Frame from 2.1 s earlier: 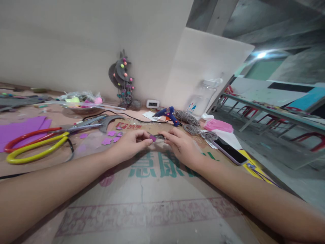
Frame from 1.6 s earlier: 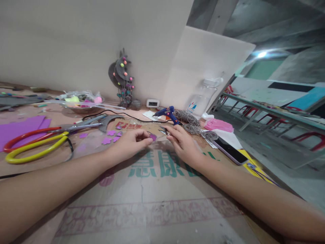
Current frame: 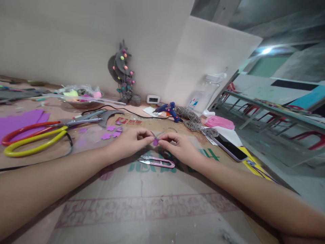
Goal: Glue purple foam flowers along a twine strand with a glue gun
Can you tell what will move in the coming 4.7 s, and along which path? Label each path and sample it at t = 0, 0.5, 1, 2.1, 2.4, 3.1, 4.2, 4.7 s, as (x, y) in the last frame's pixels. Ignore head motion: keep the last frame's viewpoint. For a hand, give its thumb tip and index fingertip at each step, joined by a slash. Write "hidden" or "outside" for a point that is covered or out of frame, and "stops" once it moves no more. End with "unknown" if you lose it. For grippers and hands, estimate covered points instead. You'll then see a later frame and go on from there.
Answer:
twine strand: (167, 129) (166, 129) (165, 130) (166, 130) (165, 130) (165, 130) (160, 135) (164, 133)

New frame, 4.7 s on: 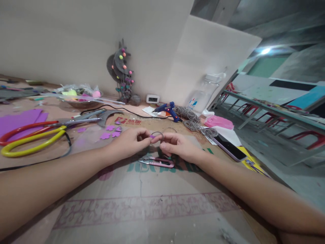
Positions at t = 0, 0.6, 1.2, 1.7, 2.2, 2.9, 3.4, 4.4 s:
purple foam flower: (152, 137) (149, 131) (150, 131) (150, 131) (152, 131) (152, 131) (151, 131) (148, 127)
twine strand: (164, 133) (174, 118) (173, 143) (172, 142) (173, 141) (169, 141) (167, 132) (165, 137)
blue glue gun: (167, 109) (167, 109) (167, 109) (167, 109) (167, 109) (173, 104) (183, 122) (178, 131)
left hand: (153, 139)/(151, 143) (151, 133)/(147, 138) (152, 132)/(147, 137) (152, 132)/(147, 138) (151, 132)/(150, 137) (151, 132)/(149, 138) (152, 131)/(148, 138) (149, 127)/(145, 135)
right hand: (161, 146)/(154, 145) (207, 95)/(200, 84) (200, 122)/(198, 124) (214, 117)/(208, 119) (181, 114)/(180, 107) (170, 112)/(171, 111) (175, 130)/(176, 131) (171, 138)/(176, 138)

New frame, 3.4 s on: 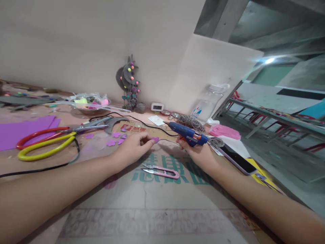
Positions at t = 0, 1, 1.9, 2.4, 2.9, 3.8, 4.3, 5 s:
twine strand: (172, 142) (170, 146) (169, 146) (170, 146) (170, 145) (173, 144) (174, 145) (162, 137)
blue glue gun: (189, 134) (183, 143) (182, 142) (182, 142) (182, 142) (200, 127) (171, 115) (172, 118)
right hand: (180, 139)/(180, 141) (176, 147)/(180, 148) (174, 147)/(178, 147) (174, 146)/(178, 147) (174, 146)/(179, 147) (191, 129)/(187, 132) (168, 118)/(172, 118) (163, 144)/(156, 143)

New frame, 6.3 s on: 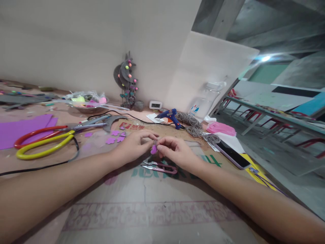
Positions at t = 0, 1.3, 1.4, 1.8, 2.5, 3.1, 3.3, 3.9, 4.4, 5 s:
purple foam flower: (154, 149) (159, 142) (158, 142) (158, 141) (157, 143) (157, 144) (158, 144) (158, 140) (156, 143) (155, 138)
left hand: (155, 142)/(158, 144) (152, 135)/(155, 133) (155, 136)/(157, 134) (156, 141)/(152, 147) (157, 144)/(155, 146) (156, 146)/(154, 149) (156, 146)/(155, 148) (157, 138)/(155, 144) (157, 140)/(156, 143) (159, 139)/(153, 147)
right hand: (158, 147)/(156, 149) (163, 141)/(161, 142) (163, 141)/(161, 142) (163, 141)/(161, 143) (162, 141)/(159, 145) (158, 143)/(157, 143) (160, 140)/(158, 142) (160, 141)/(160, 143) (159, 143)/(159, 144) (162, 140)/(161, 139)

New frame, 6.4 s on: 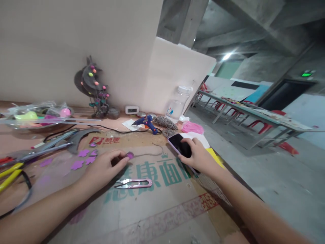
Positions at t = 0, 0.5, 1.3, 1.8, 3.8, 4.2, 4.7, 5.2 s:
twine strand: (152, 155) (152, 155) (151, 155) (151, 153) (151, 155) (152, 154) (136, 157) hidden
smartphone in purple case: (182, 148) (182, 158) (182, 157) (180, 157) (188, 142) (190, 144) (194, 150) (194, 150)
right hand: (181, 154)/(182, 141) (190, 149)/(187, 145) (186, 161)/(187, 144) (179, 176)/(180, 146) (190, 151)/(191, 134) (189, 149)/(193, 134) (142, 154)/(140, 151) (130, 151)/(128, 152)

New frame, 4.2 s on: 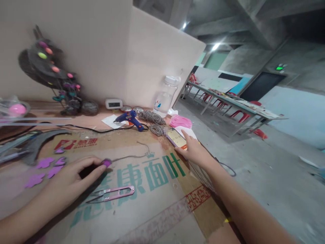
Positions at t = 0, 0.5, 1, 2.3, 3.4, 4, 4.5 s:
purple foam flower: (107, 163) (101, 161) (101, 157) (101, 162) stops
twine strand: (135, 156) (113, 163) hidden (137, 148) stops
smartphone in purple case: (177, 140) (181, 147) stops
left hand: (108, 167)/(106, 169) (102, 163)/(102, 170) (100, 160)/(98, 168) (98, 158)/(100, 164) (97, 158)/(103, 160) (99, 159)/(104, 158) (99, 161)/(102, 164)
right hand: (177, 145)/(181, 129) (119, 160)/(118, 155) (105, 157)/(104, 157) (103, 161)/(104, 163) stops

